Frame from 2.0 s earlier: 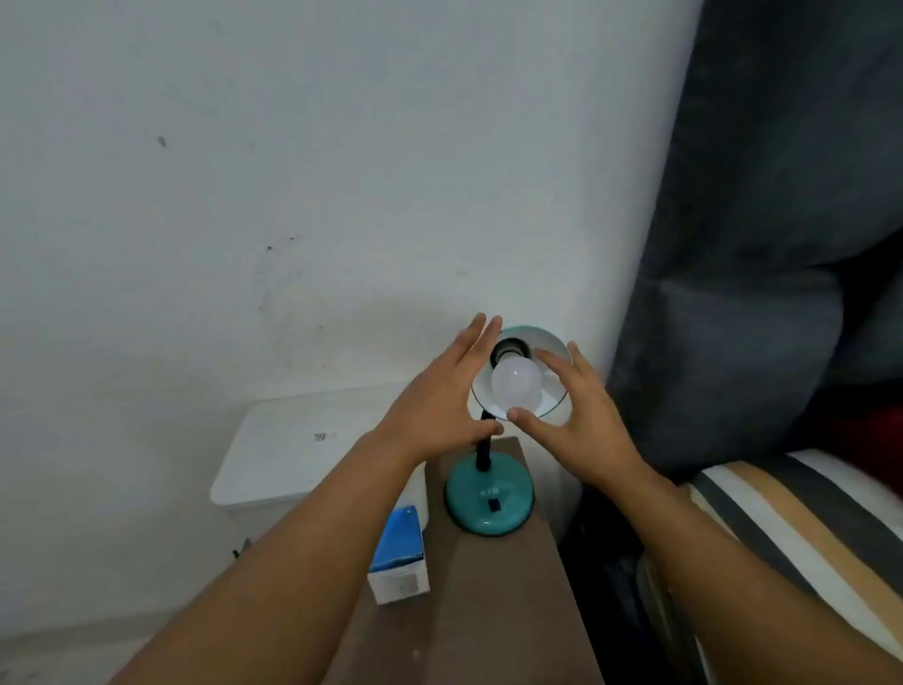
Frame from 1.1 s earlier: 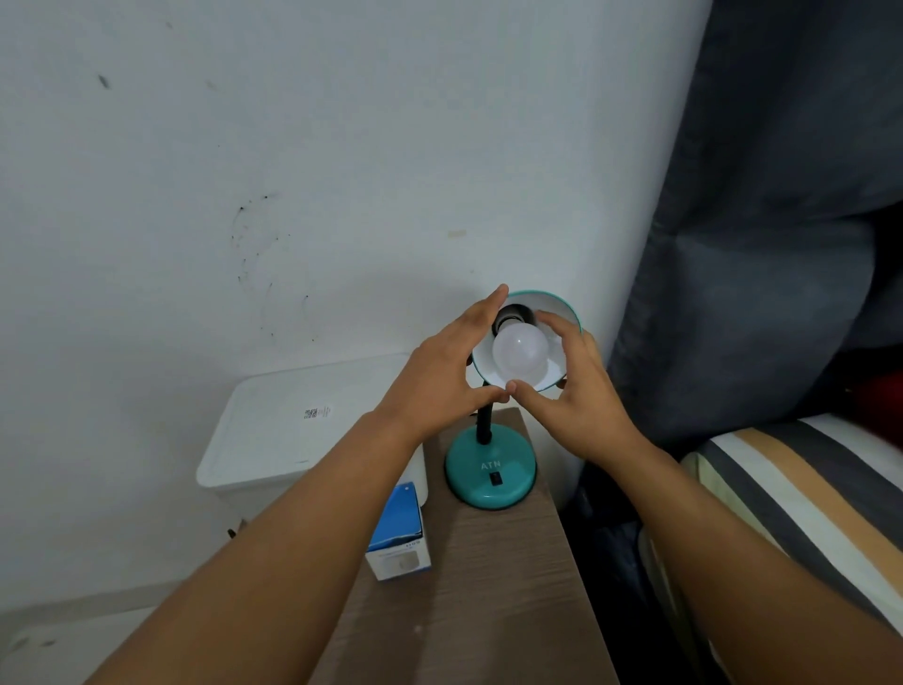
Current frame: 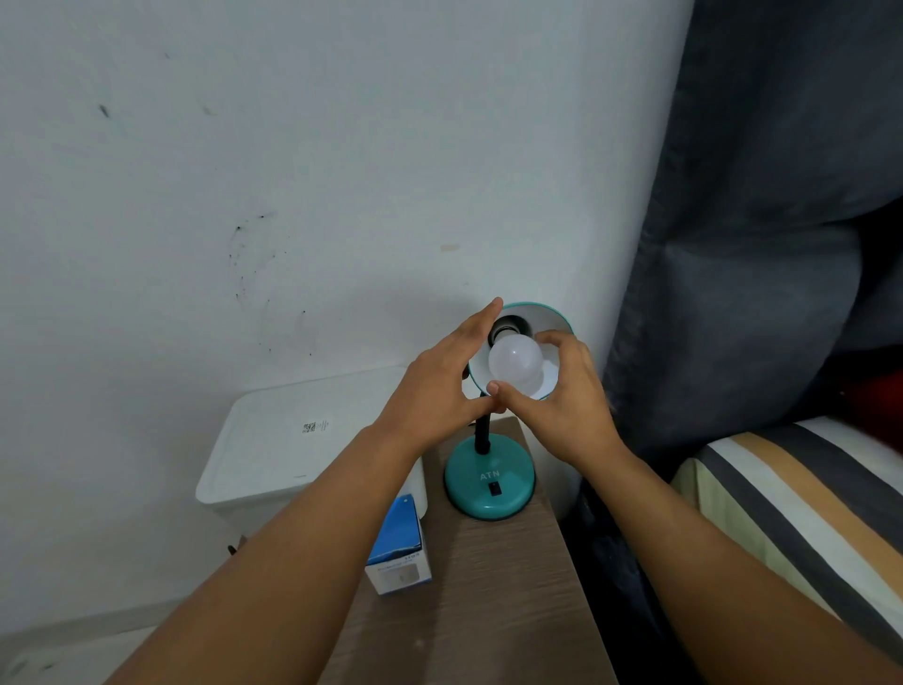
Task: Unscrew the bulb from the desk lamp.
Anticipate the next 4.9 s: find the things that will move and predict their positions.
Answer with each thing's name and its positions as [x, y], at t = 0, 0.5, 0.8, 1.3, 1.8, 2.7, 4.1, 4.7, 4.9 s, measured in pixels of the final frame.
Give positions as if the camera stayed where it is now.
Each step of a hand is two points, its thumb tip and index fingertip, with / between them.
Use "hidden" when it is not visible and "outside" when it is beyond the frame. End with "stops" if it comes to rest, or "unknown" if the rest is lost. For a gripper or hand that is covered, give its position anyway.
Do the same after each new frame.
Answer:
right hand: [493, 383]/[538, 333] [500, 367]/[530, 329] [485, 381]/[536, 337] [494, 389]/[525, 320] [497, 389]/[533, 324] [495, 388]/[538, 331] [501, 386]/[536, 333] [504, 387]/[524, 328] [498, 386]/[537, 326]

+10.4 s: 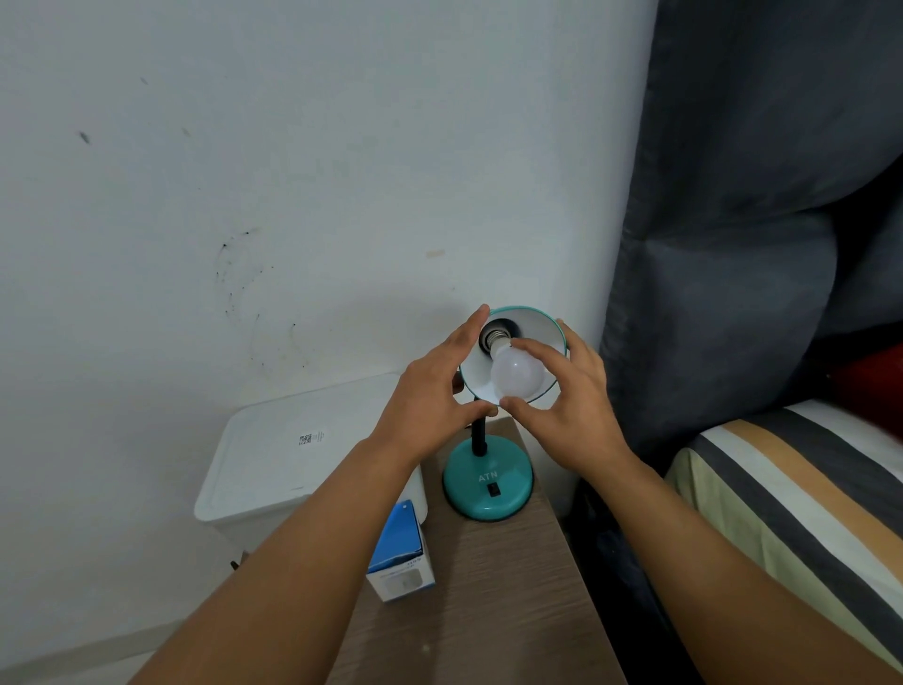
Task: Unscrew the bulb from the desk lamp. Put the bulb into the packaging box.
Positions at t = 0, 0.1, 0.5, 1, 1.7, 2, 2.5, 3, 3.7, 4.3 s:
white light bulb: [516, 370] [517, 370] [532, 384] [567, 529] [499, 584] [486, 571] [489, 574] [474, 582] stops
left hand: [499, 403]/[484, 306] [500, 402]/[483, 305] [504, 410]/[475, 300] [492, 499]/[450, 413] [499, 640]/[471, 567] [498, 646]/[472, 585] [499, 648]/[473, 582] [484, 669]/[457, 594] [436, 595]/[376, 556] [426, 559]/[373, 527]
right hand: [503, 397]/[513, 338] [502, 394]/[520, 337] [514, 408]/[538, 342] [537, 502]/[562, 431] [506, 602]/[523, 548] [503, 604]/[517, 547] [500, 612]/[525, 541] [503, 621]/[534, 540] [430, 575]/[437, 525] [399, 538]/[399, 522]

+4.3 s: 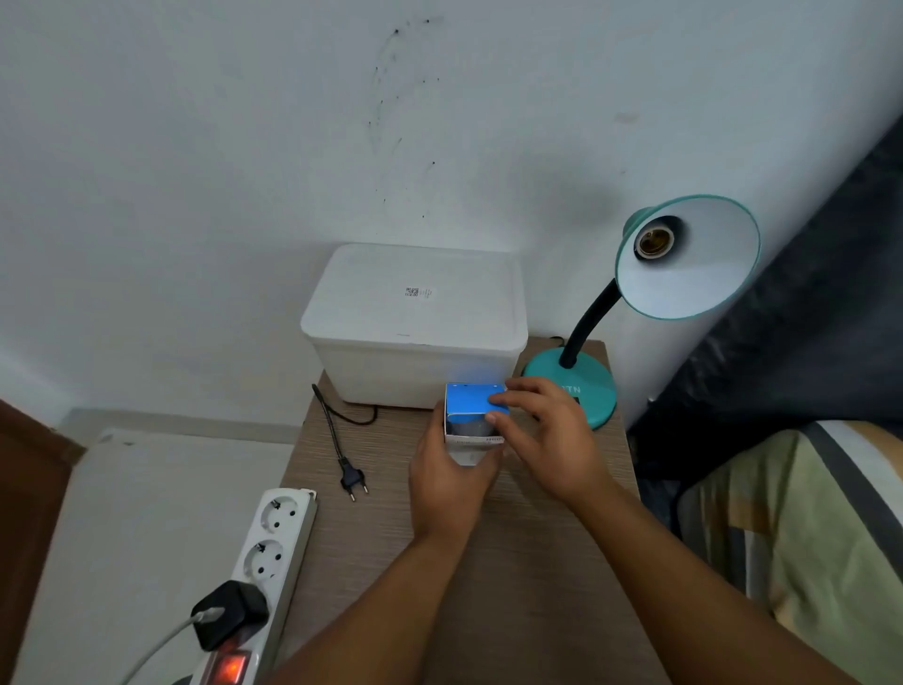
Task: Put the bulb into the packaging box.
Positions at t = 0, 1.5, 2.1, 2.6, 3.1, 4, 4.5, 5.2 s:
white light bulb: [470, 427] [470, 427] [480, 407] [497, 391] [554, 383] [590, 398] [591, 411] [713, 437]
left hand: [506, 442]/[459, 397] [485, 444]/[459, 363] [492, 450]/[460, 362] [495, 441]/[462, 363] [494, 437]/[461, 360] [481, 446]/[467, 396] [474, 427]/[468, 406] [517, 388]/[503, 347]
right hand: [490, 413]/[490, 400] [480, 422]/[496, 386] [458, 417]/[486, 387] [486, 410]/[505, 380] [559, 394]/[566, 375] [596, 405]/[597, 390] [598, 417]/[606, 386] [661, 439]/[683, 401]

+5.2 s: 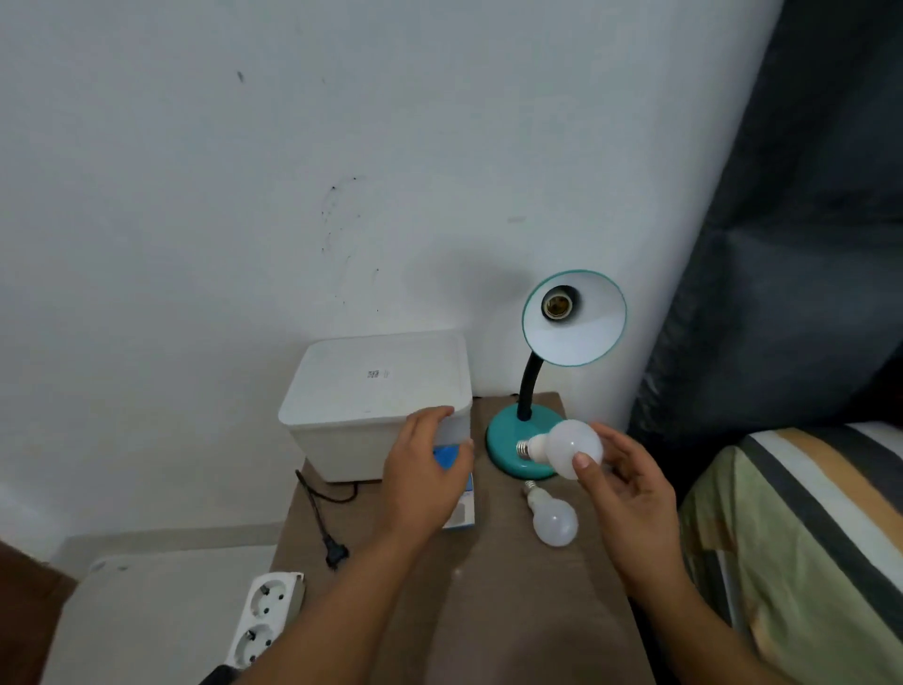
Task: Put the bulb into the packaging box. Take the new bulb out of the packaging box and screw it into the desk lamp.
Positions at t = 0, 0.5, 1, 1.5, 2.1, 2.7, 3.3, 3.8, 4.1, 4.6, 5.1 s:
white light bulb: [567, 448] [618, 360] [588, 325] [575, 322] stops
left hand: [464, 442]/[449, 408] [545, 384]/[514, 312] [554, 361]/[552, 266] [554, 360]/[550, 269] [555, 361]/[551, 269] [556, 359]/[550, 270] [555, 355]/[551, 265] [554, 361]/[564, 263] stops
right hand: [577, 464]/[590, 430] [610, 388]/[642, 351] [574, 351]/[595, 310] [564, 350]/[582, 310] [556, 350]/[586, 295] [562, 348]/[585, 301] [573, 350]/[583, 292] [557, 344]/[587, 300] [558, 334]/[583, 294] [561, 339]/[597, 299] [559, 331]/[594, 301]

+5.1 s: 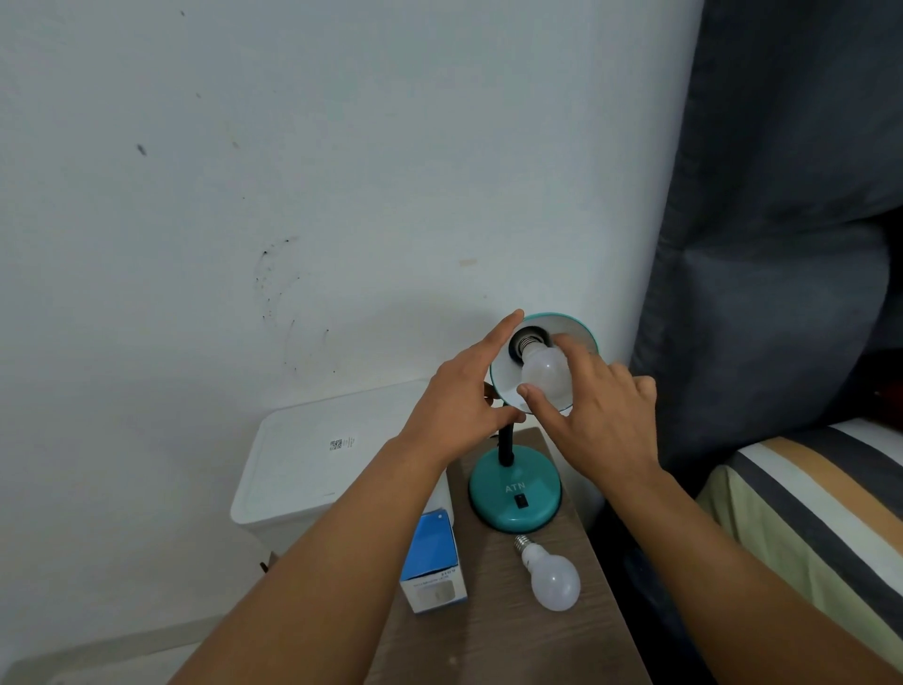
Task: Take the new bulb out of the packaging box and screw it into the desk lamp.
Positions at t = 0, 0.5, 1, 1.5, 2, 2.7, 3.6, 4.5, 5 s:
right hand: [526, 382]/[558, 343] [535, 402]/[553, 342] [538, 400]/[541, 338] [529, 399]/[553, 346] [523, 400]/[555, 346] [551, 416]/[548, 361] [536, 396]/[543, 341] [553, 403]/[539, 349] [549, 397]/[545, 342]

